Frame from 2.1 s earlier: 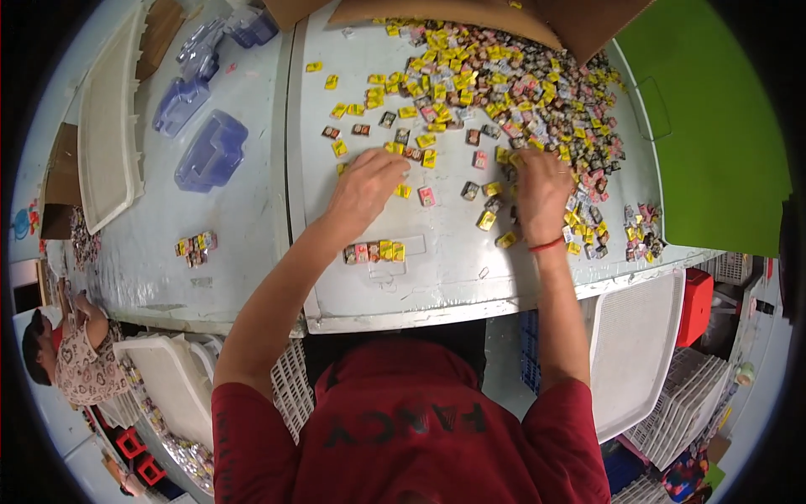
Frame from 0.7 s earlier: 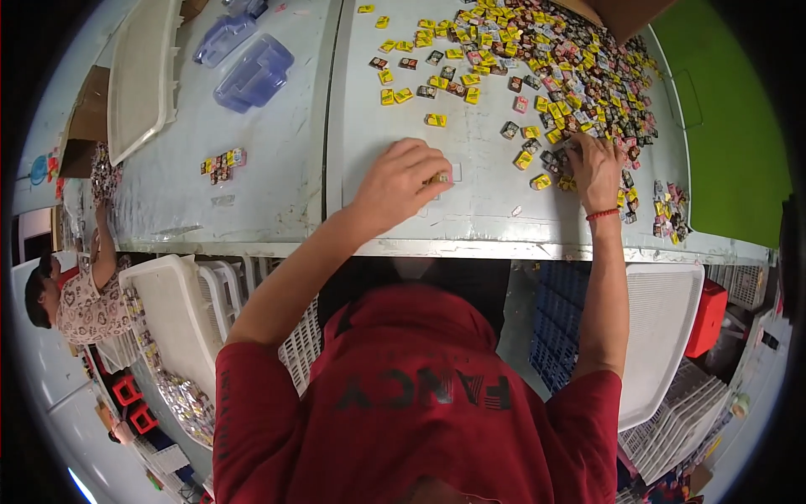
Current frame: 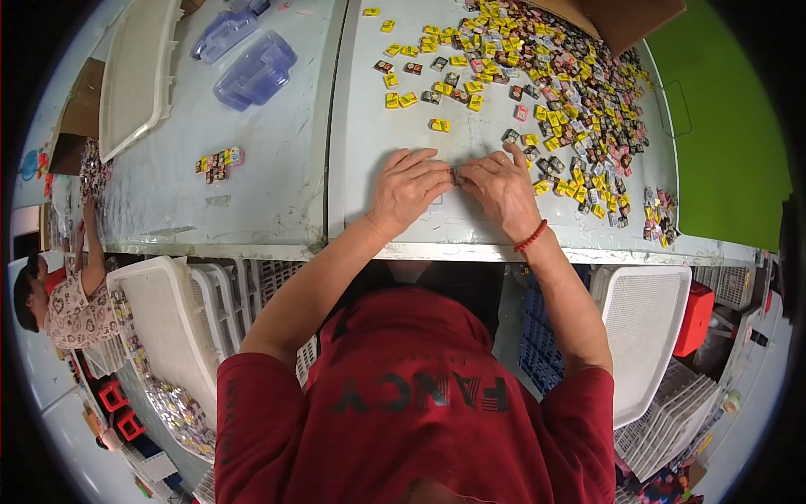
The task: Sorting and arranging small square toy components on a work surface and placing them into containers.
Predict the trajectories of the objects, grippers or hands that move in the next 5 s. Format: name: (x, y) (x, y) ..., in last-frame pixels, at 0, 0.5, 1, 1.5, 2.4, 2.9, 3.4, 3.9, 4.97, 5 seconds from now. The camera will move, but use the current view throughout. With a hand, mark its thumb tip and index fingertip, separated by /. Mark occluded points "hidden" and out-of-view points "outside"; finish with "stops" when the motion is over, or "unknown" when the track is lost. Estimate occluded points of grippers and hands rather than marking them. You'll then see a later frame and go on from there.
black toy square: (510, 136) (510, 136) (510, 136) (510, 136) (510, 136) (510, 136) (510, 136) (499, 163) hidden hidden
left hand: (448, 187)/(445, 179) (447, 187)/(442, 181) (437, 186)/(441, 177) (440, 197)/(451, 177) (437, 199)/(436, 174) (437, 204)/(445, 166) (470, 162)/(482, 135) (492, 171)/(498, 160) (493, 161)/(499, 153) (489, 160)/(494, 152)
right hand: (468, 185)/(464, 173) (464, 188)/(464, 182) (464, 191)/(462, 180) (469, 192)/(466, 172) (459, 193)/(457, 174) (439, 225)/(457, 171) (524, 182)/(544, 160) (543, 182)/(548, 167) (526, 177)/(528, 167) (521, 172)/(523, 162)

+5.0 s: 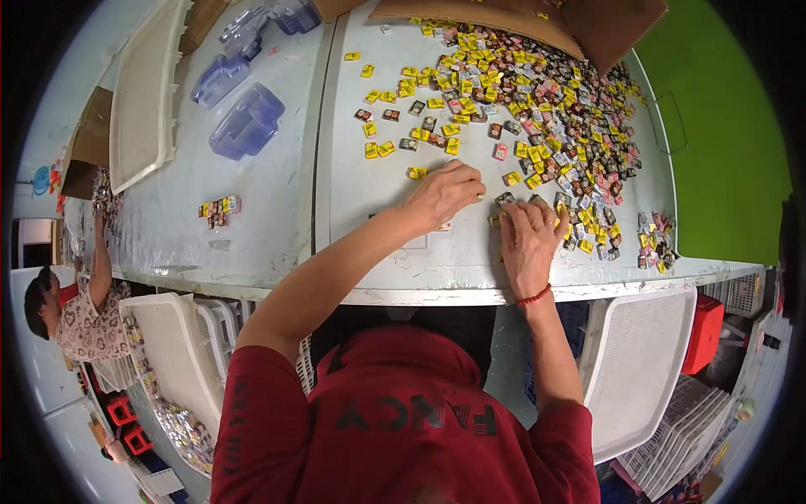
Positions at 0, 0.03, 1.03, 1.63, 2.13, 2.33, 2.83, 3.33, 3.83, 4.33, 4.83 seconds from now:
black toy square: hidden hidden (432, 176) (422, 182) (412, 188) hidden hidden hidden hidden hidden hidden
dark brown toy square: hidden hidden (446, 175) (444, 182) (418, 227) (407, 247) hidden hidden hidden hidden hidden
yellow toy square: (452, 146) (452, 146) (452, 146) (461, 154) (450, 166) (424, 237) (418, 237) (420, 233) stops
left hand: (476, 201)/(481, 193) (471, 201)/(476, 192) (434, 186)/(434, 167) (444, 193)/(446, 173) (427, 201)/(425, 189) (407, 253)/(405, 240) (409, 243)/(412, 233) (409, 247)/(413, 235) (415, 270)/(418, 232) (420, 278)/(416, 233) (420, 279)/(414, 225)
right hand: (508, 216)/(509, 206) (503, 211)/(503, 201) (465, 180)/(462, 167) (474, 159)/(468, 142) (461, 172)/(458, 162) (436, 240)/(430, 223) (429, 245)/(426, 232) (429, 246)/(428, 233) (431, 252)/(429, 230) (425, 260)/(430, 231) (423, 276)/(432, 228)

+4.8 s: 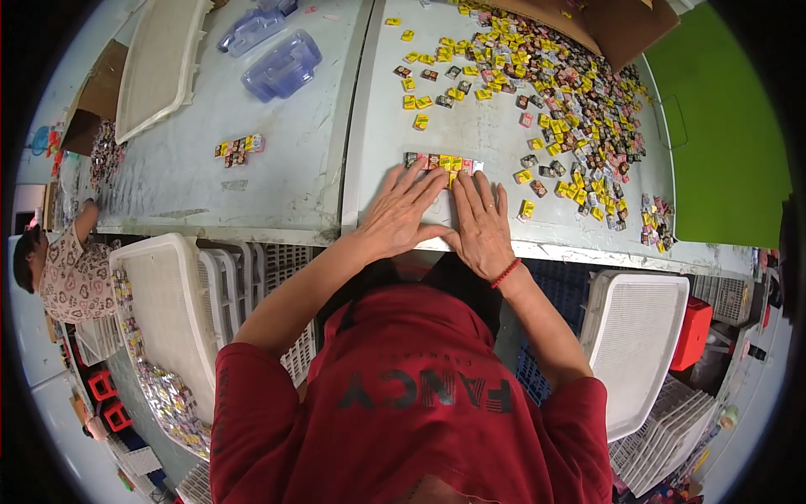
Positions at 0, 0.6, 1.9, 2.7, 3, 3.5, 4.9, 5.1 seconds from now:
clear blister tray with toy squares: (445, 168) (444, 170) (240, 142) (232, 151) stops
pink toy square: (467, 165) (466, 167) (248, 134) hidden hidden hidden hidden hidden
silver-gray toy square: (479, 166) (477, 170) (255, 131) hidden hidden hidden hidden hidden
black toy square: hidden (431, 179) (232, 158) hidden hidden hidden hidden hidden
dark brown toy square: hidden (442, 181) (242, 155) hidden hidden hidden hidden hidden
yellow toy square: (452, 178) (454, 184) (254, 150) hidden hidden hidden hidden hidden
empty clear blister tray: (281, 66) (281, 66) (281, 66) (281, 66) (288, 65) (286, 62) (298, 69) (289, 69)
left hand: (444, 229)/(442, 175) (400, 159)/(397, 148) (211, 150)/(207, 144) (267, 101)/(260, 91) (311, 61)/(297, 60) (281, 73)/(279, 73) (310, 76)/(311, 73) (302, 71)/(305, 68)
right hand: (445, 228)/(460, 180) (487, 183)/(491, 169) (274, 128)/(280, 139) (321, 184)/(328, 185) (348, 204)/(349, 201) (339, 207)/(338, 204) (549, 85)/(571, 76) (527, 83)/(543, 70)

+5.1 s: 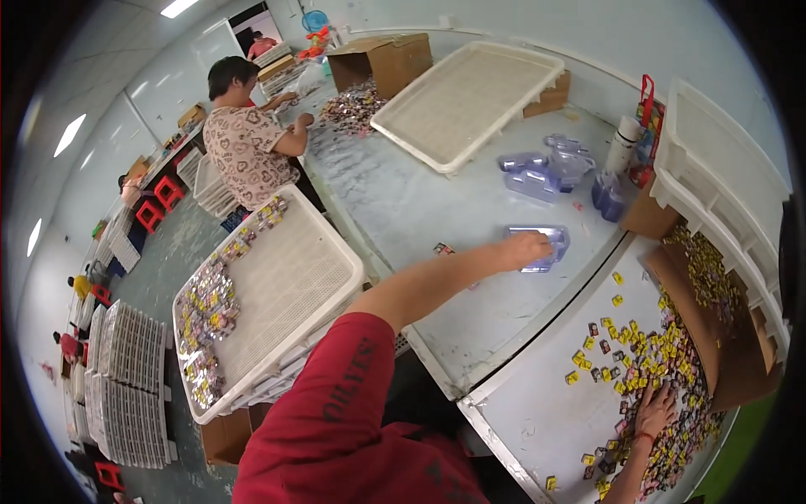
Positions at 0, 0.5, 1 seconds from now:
empty clear blister tray: (536, 247) (544, 245) (542, 222)
left hand: (542, 258)/(545, 257) (548, 251)/(544, 247) (554, 223)/(546, 223)
right hand: (651, 389)/(668, 384) (603, 401)/(625, 383) (611, 398)/(633, 382)

